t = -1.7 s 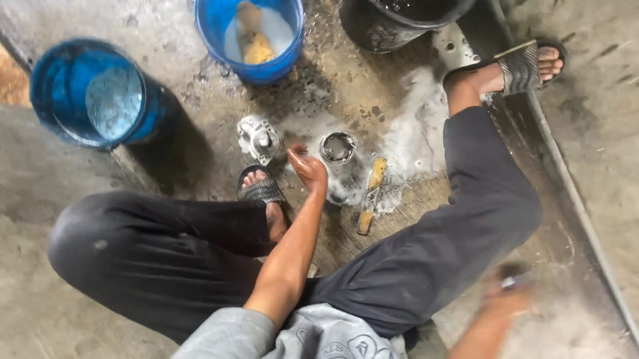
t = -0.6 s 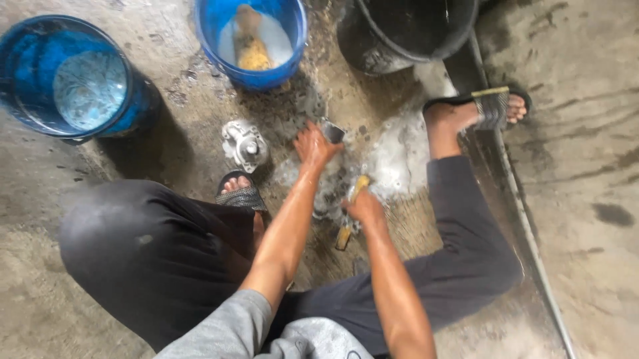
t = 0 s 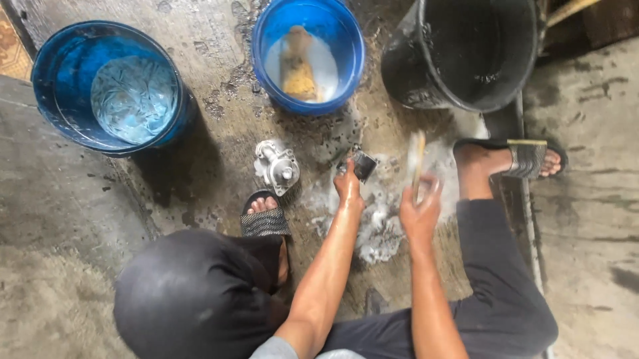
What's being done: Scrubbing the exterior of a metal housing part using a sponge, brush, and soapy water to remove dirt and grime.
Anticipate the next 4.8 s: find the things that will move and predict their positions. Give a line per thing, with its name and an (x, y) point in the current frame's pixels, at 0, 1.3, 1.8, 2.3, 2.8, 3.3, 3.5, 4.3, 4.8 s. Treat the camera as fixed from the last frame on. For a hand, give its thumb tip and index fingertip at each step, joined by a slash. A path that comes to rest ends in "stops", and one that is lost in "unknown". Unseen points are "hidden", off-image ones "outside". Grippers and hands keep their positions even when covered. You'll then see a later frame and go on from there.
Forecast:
cylindrical metal housing: (362, 166) (362, 170) (351, 174) (361, 172) (360, 178) (352, 189) (360, 181) (357, 185) (358, 178)
yellow wooden scrub brush: (417, 170) (361, 186) (370, 174) (353, 183) (355, 188) (370, 192) (376, 202) (368, 196) (381, 164)
left hand: (349, 161)/(351, 171) (336, 160)/(348, 166) (319, 161)/(343, 173) (316, 165)/(342, 176) (315, 172)/(341, 183) (341, 177)/(347, 182) (341, 172)/(349, 176) (339, 177)/(348, 178) (340, 180)/(348, 180)
right hand: (405, 189)/(419, 174) (375, 198)/(377, 205) (363, 198)/(368, 205) (362, 197)/(363, 194) (370, 201)/(371, 203) (376, 205)/(378, 210) (377, 217)/(379, 222) (363, 209)/(369, 215) (376, 186)/(379, 183)

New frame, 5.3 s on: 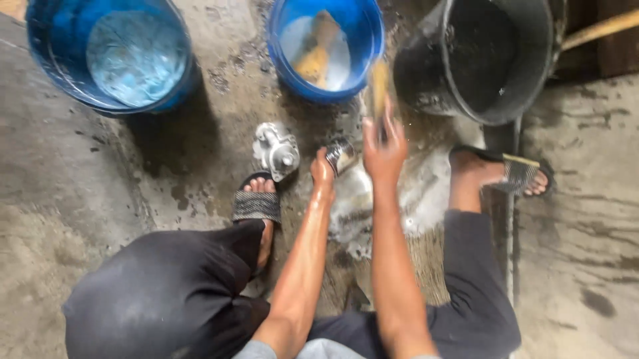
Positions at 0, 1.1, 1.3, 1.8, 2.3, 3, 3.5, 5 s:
cylindrical metal housing: (339, 156) (335, 158) (329, 157) (327, 157) (324, 154) (329, 160) (338, 151) (351, 154)
yellow wooden scrub brush: (379, 98) (377, 157) (348, 173) (353, 172) (341, 181) (345, 176) (366, 135) (378, 149)
left hand: (326, 145)/(334, 154) (319, 144)/(327, 149) (318, 145)/(326, 148) (307, 150)/(319, 152) (307, 147)/(320, 153) (314, 151)/(328, 155) (319, 147)/(335, 149) (339, 153)/(343, 164)
right hand: (368, 123)/(382, 106) (381, 169)/(369, 173) (347, 186)/(353, 181) (346, 184)/(352, 177) (338, 194)/(343, 188) (339, 188)/(344, 185) (358, 159)/(364, 158) (367, 176)/(372, 171)

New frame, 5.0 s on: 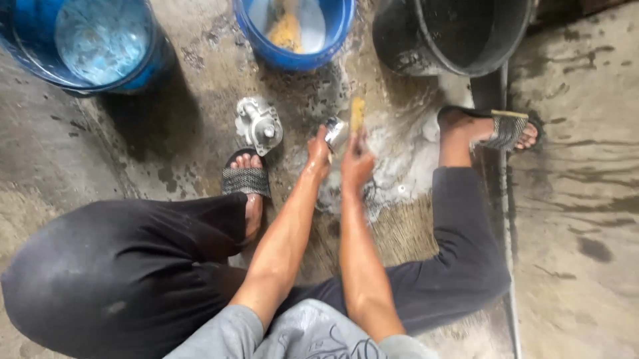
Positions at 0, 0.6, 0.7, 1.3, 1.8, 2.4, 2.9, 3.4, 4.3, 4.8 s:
cylindrical metal housing: (334, 132) (338, 141) (338, 143) (341, 138) (342, 146) (352, 151) (347, 153) (347, 156) (336, 140) (333, 137)
yellow wooden scrub brush: (357, 121) (340, 166) (363, 137) (337, 161) (353, 149) (348, 170) (355, 161) (362, 137) (375, 50) (362, 89)
left hand: (322, 131)/(328, 143) (322, 132)/(329, 142) (323, 133)/(326, 143) (331, 138)/(338, 148) (333, 142)/(339, 154) (339, 139)/(348, 151) (327, 125)/(341, 142) (325, 137)/(331, 141) (316, 134)/(321, 134) (314, 121)/(321, 128)
right hand: (349, 148)/(354, 143) (337, 172)/(343, 171) (354, 150)/(357, 150) (332, 177)/(338, 174) (347, 164)/(356, 161) (342, 180)/(351, 176) (347, 173)/(349, 174) (359, 153)/(362, 159) (375, 77)/(385, 68) (265, 3)/(265, 1)

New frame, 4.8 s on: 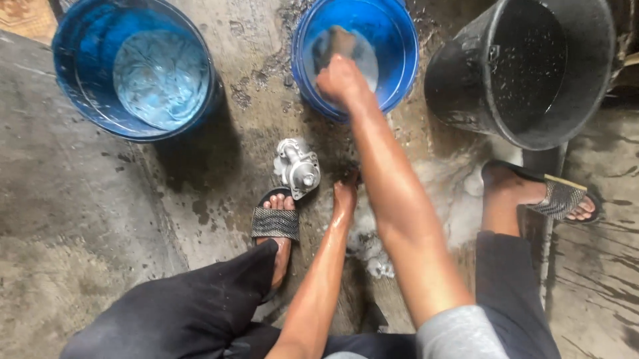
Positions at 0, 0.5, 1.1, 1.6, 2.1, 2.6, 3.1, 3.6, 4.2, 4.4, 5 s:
cylindrical metal housing: (371, 196) (368, 191) (368, 190) (379, 200) (366, 220) (375, 216) (383, 207) (373, 195) (381, 201) (375, 195) (370, 197)
yellow wooden scrub brush: (418, 173) (399, 204) (394, 179) (372, 223) (377, 222) (397, 203) (376, 236) (400, 216) (367, 234) (432, 193) (408, 195)
left hand: (352, 174)/(357, 179) (350, 176)/(358, 180) (357, 185)/(360, 189) (365, 202)/(371, 199) (358, 207)/(365, 211) (368, 201)/(372, 205) (345, 194)/(368, 198) (359, 181)/(367, 187) (369, 209)/(372, 189) (363, 187)/(367, 188) (350, 188)/(358, 193)
right hand: (324, 64)/(323, 61) (397, 220)/(386, 235) (388, 206)/(391, 205) (368, 238)/(367, 240) (368, 240)/(371, 240) (390, 224)/(394, 218) (370, 251)/(375, 247) (382, 231)/(387, 227) (368, 240)/(357, 236) (414, 215)/(411, 204) (324, 91)/(326, 100)

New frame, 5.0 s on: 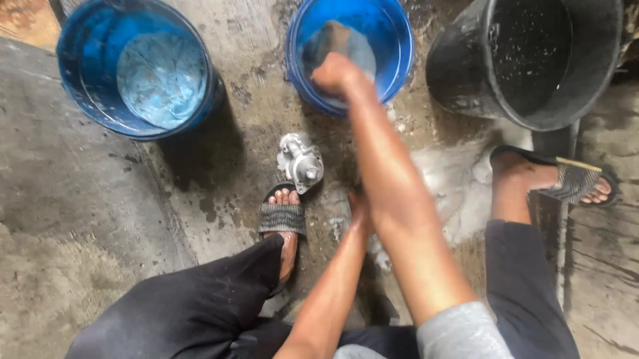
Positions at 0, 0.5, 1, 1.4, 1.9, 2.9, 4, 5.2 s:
cylindrical metal housing: (377, 188) (373, 189) (376, 194) (376, 215) (383, 227) (386, 200) (382, 178) hidden
yellow wooden scrub brush: (413, 178) (392, 181) (381, 215) (384, 208) (388, 214) (375, 215) (408, 190) hidden
left hand: (355, 176)/(364, 182) (357, 174)/(373, 175) (359, 180)/(372, 185) (353, 191)/(376, 197) (366, 202)/(367, 193) (359, 189)/(376, 190) (359, 174)/(366, 181) (390, 172)/(387, 146)
right hand: (324, 79)/(327, 88) (394, 205)/(391, 208) (379, 226)/(384, 225) (387, 225)/(389, 225) (388, 230)/(387, 233) (384, 231)/(384, 231) (393, 210)/(395, 207) (356, 45)/(361, 40)

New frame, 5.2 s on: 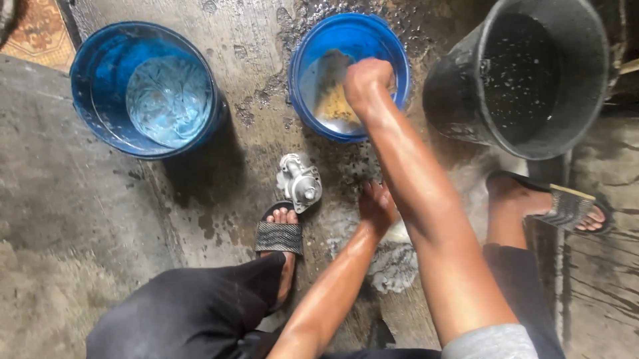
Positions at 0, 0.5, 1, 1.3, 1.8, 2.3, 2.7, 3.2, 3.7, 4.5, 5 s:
yellow wooden scrub brush: hidden (336, 98) (381, 92) (371, 107) hidden hidden hidden hidden (379, 129) hidden hidden
small bright blue bucket: (348, 77) (348, 77) (356, 85) (363, 111) (379, 114) (374, 117) (378, 115) (377, 119) (382, 111) (381, 117) (377, 120)
yellow-brown sponge: (334, 97) (334, 97) (334, 97) (348, 109) (374, 118) (369, 123) (370, 118) (377, 120) hidden hidden hidden
left hand: (391, 201)/(389, 177) (351, 157)/(332, 160) (359, 129)/(316, 121) (363, 165)/(328, 136) (373, 168)/(344, 133) (369, 170)/(343, 134) (370, 170)/(343, 130) (368, 170)/(344, 130) (368, 167)/(343, 128) (367, 167)/(341, 130) (371, 165)/(339, 139)
right hand: (362, 86)/(366, 82) (347, 109)/(349, 110) (384, 103)/(386, 108) (383, 127)/(385, 130) (387, 144)/(396, 140) (389, 142)/(400, 138) (388, 140)/(399, 133) (394, 136)/(406, 132) (393, 136)/(404, 131) (394, 134)/(403, 132) (397, 137)/(404, 137)

